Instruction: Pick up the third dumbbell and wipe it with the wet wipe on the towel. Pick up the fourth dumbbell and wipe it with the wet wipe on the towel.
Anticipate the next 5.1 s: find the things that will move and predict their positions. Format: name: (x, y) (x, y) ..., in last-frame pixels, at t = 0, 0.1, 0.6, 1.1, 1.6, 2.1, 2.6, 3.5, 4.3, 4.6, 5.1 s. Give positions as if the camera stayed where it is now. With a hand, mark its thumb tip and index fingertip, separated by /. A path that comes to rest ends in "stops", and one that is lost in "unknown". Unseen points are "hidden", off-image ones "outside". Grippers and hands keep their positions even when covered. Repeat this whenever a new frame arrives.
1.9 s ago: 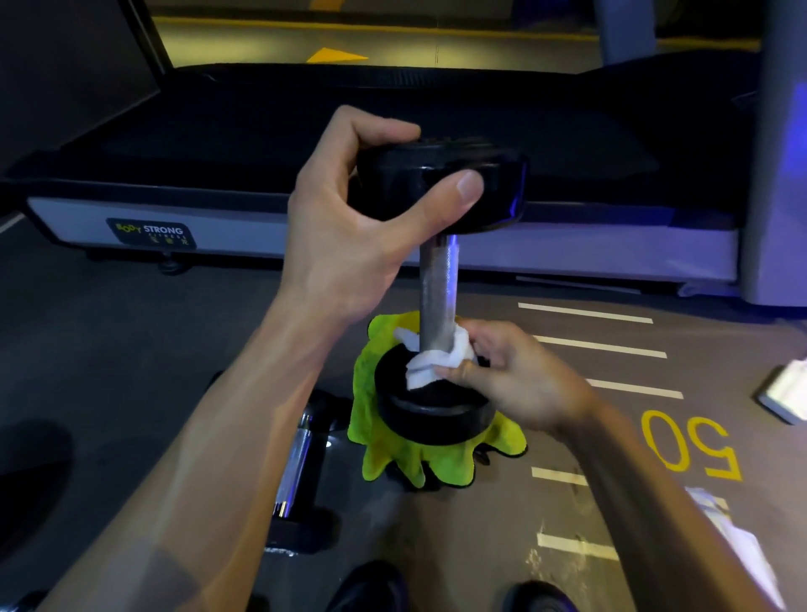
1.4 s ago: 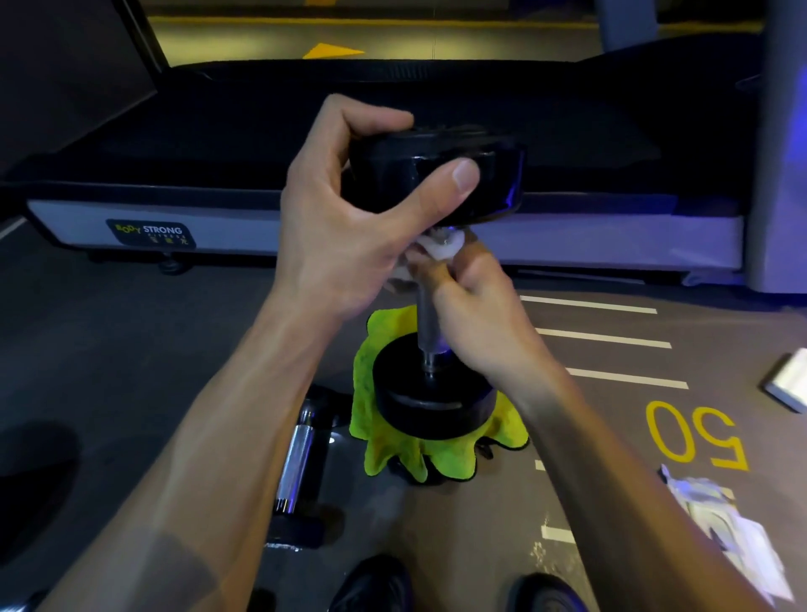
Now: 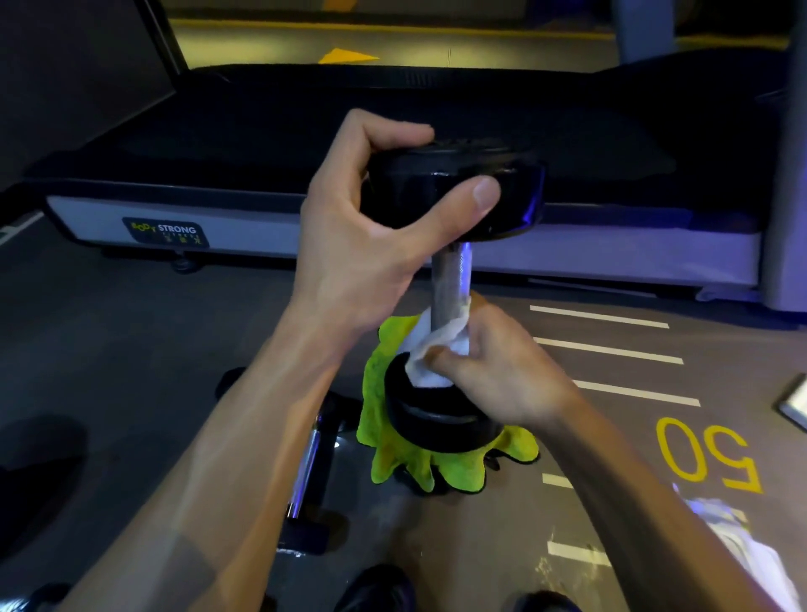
large black dumbbell with thick heads: (450, 288) (448, 290) (444, 301) (442, 321) (246, 372) (141, 404) (162, 422) (154, 427) stops
small black dumbbell with knurled chrome handle: hidden hidden hidden hidden outside outside outside outside (306, 344) (422, 301) (436, 301)
white wet wipe: (436, 346) (434, 297) (463, 361) (487, 367) (387, 405) (315, 430) (303, 425) (331, 540) (484, 397) (547, 366) (503, 335)
left hand: (474, 185)/(418, 153) (474, 186)/(419, 149) (453, 239)/(394, 143) (458, 311)/(469, 306) (252, 350)/(268, 351) (165, 384)/(140, 406) (172, 409)/(168, 409) outside (290, 285)/(312, 287) (411, 243)/(418, 238) (439, 256)/(388, 186)
right hand: (421, 350)/(421, 340) (400, 297)/(400, 293) (450, 363)/(435, 348) (478, 364)/(462, 357) (396, 397)/(372, 403) (314, 430)/(297, 423) (304, 425)/(291, 419) (335, 548)/(312, 544) (489, 396)/(462, 394) (548, 369)/(526, 356) (510, 351)/(485, 330)

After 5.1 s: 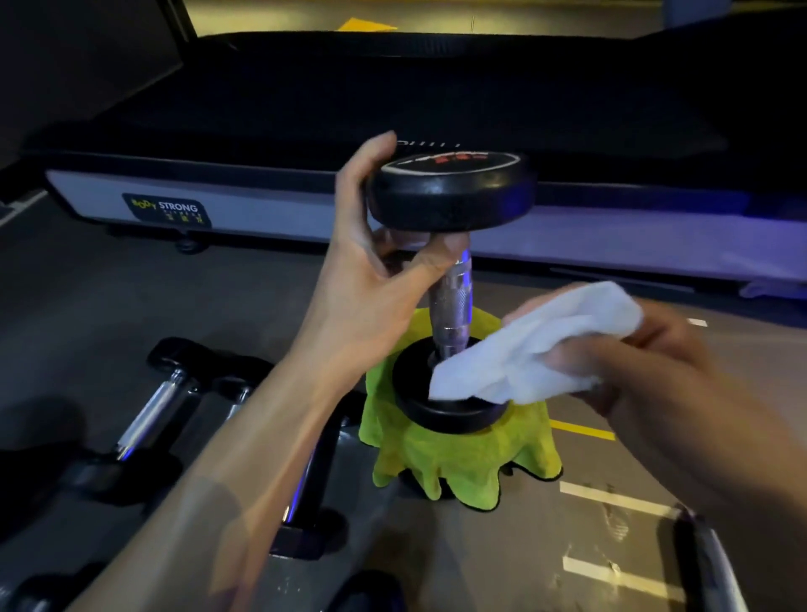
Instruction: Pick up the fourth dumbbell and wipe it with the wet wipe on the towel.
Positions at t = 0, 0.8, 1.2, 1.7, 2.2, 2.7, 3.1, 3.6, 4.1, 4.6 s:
small black dumbbell with knurled chrome handle: (450, 297) (459, 289) (462, 288) (463, 285) (464, 276) (463, 273) (461, 274) (464, 281) (468, 277) (456, 280)
white wet wipe: (536, 346) (466, 374) (443, 374) (440, 360) (454, 347) (438, 314) (440, 277) (460, 228) (485, 213) (457, 231)
left hand: (457, 242)/(396, 153) (473, 227)/(426, 154) (480, 224)/(433, 157) (485, 221)/(441, 156) (481, 206)/(440, 152) (481, 153)/(443, 145) (475, 153)/(447, 152) (456, 128)/(456, 158) (461, 129)/(459, 154) (450, 139)/(448, 157)
right hand: (544, 366)/(514, 340) (463, 401)/(449, 369) (451, 374)/(416, 350) (473, 351)/(435, 340) (459, 368)/(439, 352) (453, 319)/(443, 310) (461, 289)/(449, 278) (489, 245)/(475, 230) (502, 223)/(510, 207) (470, 266)/(457, 232)

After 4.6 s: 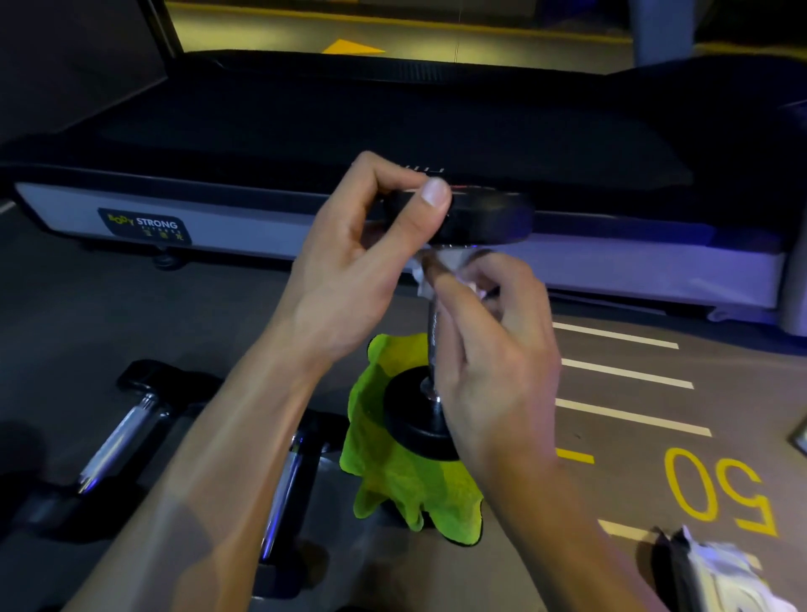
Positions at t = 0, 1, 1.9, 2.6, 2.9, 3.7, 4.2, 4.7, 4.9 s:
small black dumbbell with knurled chrome handle: (440, 319) (449, 326) (443, 333) (422, 327) (411, 317) (412, 322) (424, 337) (409, 339) (411, 342)
white wet wipe: (441, 269) (439, 407) (445, 396) (431, 307) (395, 345) (409, 269) (413, 324) (402, 338) (402, 340)
left hand: (435, 185)/(433, 200) (446, 200)/(436, 212) (476, 225)/(431, 202) (416, 194)/(433, 179) (400, 190)/(415, 179) (401, 195)/(417, 178) (421, 206)/(423, 189) (389, 217)/(398, 196) (400, 217)/(404, 193)
right hand: (453, 304)/(441, 271) (444, 408)/(427, 397) (451, 397)/(459, 390) (440, 308)/(454, 314) (401, 338)/(419, 350) (421, 268)/(434, 275) (409, 316)/(433, 333) (390, 332)/(419, 347) (392, 336)/(420, 351)

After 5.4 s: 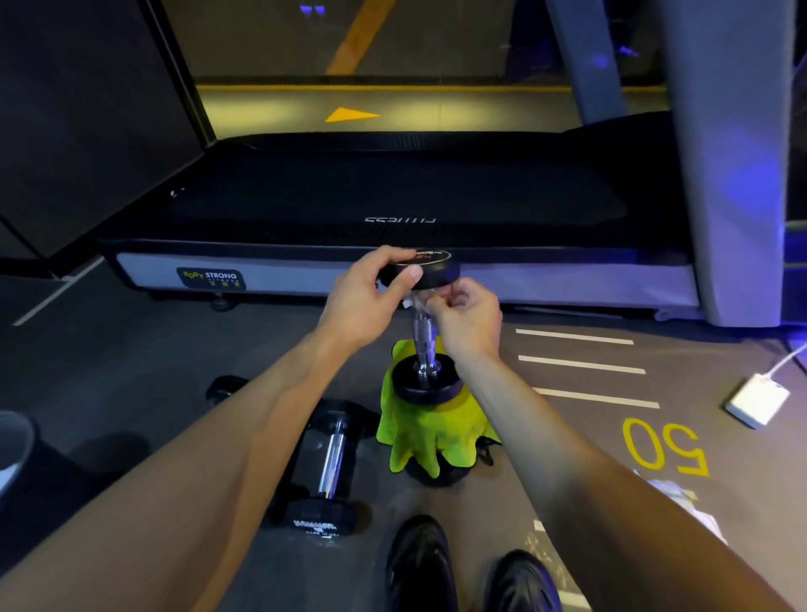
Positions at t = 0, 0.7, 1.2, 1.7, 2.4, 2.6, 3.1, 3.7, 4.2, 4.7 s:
small black dumbbell with knurled chrome handle: (425, 329) (422, 328) (421, 325) (416, 330) (414, 331) (413, 331) (405, 326) (413, 326) (416, 325) (421, 321)
white wet wipe: (419, 299) (426, 303) (419, 366) (412, 349) (427, 339) (427, 325) (418, 295) (413, 316) (447, 319) (469, 304)
left hand: (413, 268)/(413, 255) (410, 266)/(409, 254) (413, 266)/(414, 254) (424, 278)/(403, 266) (427, 279)/(404, 266) (427, 273)/(405, 261) (411, 260)/(390, 255) (429, 261)/(405, 254) (429, 258)/(405, 252) (437, 253)/(410, 249)
right hand: (420, 294)/(432, 302) (426, 304)/(431, 308) (421, 363)/(436, 362) (414, 345)/(432, 341) (427, 343)/(433, 339) (437, 330)/(443, 315) (407, 326)/(404, 303) (422, 332)/(424, 316) (437, 312)/(435, 315) (484, 286)/(467, 293)

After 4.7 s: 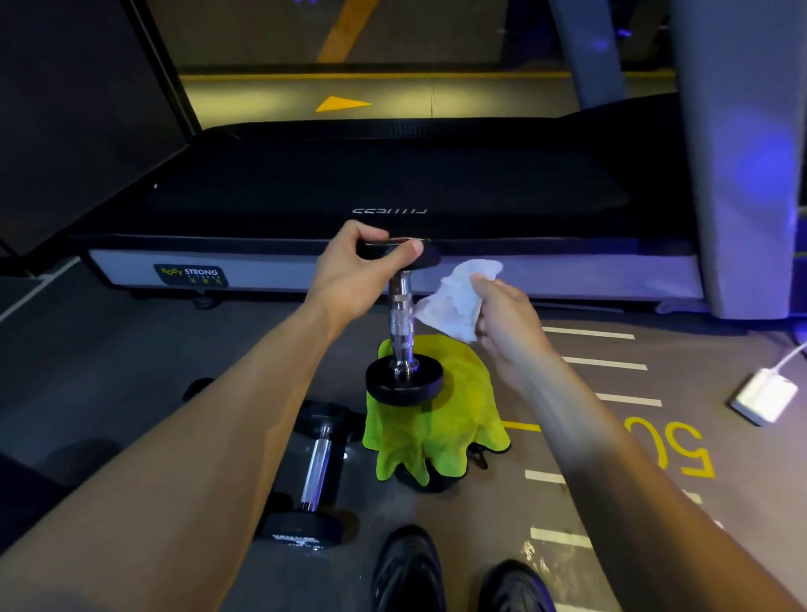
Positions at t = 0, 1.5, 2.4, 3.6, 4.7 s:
small black dumbbell with knurled chrome handle: (402, 321) (394, 316) (392, 321) (427, 313) (430, 321)
white wet wipe: (456, 300) (414, 300) (405, 295) (432, 328) (435, 315)
left hand: (418, 244)/(390, 240) (417, 240)/(393, 243) (417, 260)/(392, 254) (429, 258)/(409, 251) (445, 273)/(424, 254)
right hand: (472, 280)/(454, 289) (416, 274)/(397, 286) (384, 290)/(389, 288) (421, 341)/(420, 322) (414, 303)/(423, 321)

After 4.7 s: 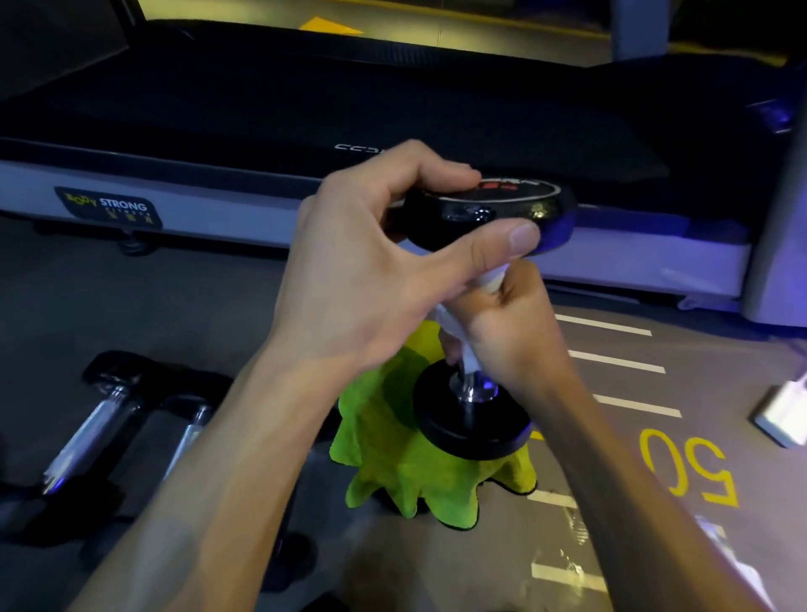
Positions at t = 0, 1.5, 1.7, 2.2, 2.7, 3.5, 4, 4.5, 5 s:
small black dumbbell with knurled chrome handle: (477, 318) (480, 310) (475, 307) (477, 313) (486, 316) (494, 313) (497, 315) (496, 309) (519, 321)
white wet wipe: (469, 303) (493, 359) (449, 347) (458, 353) (452, 350) (466, 410) (437, 409) (486, 377) (494, 378)
left hand: (528, 228)/(476, 189) (516, 191)/(465, 179) (509, 187)/(459, 178) (519, 199)/(464, 189) (542, 210)/(488, 187) (553, 192)/(492, 177) (541, 195)/(486, 182) (546, 191)/(489, 179) (599, 213)/(539, 185)
right hand: (432, 279)/(451, 313) (481, 387)/(477, 383) (480, 381)/(450, 358) (445, 364)/(461, 342) (444, 373)/(441, 345) (453, 457)/(471, 411) (443, 449)/(418, 421) (534, 359)/(494, 352) (490, 372)/(475, 350)

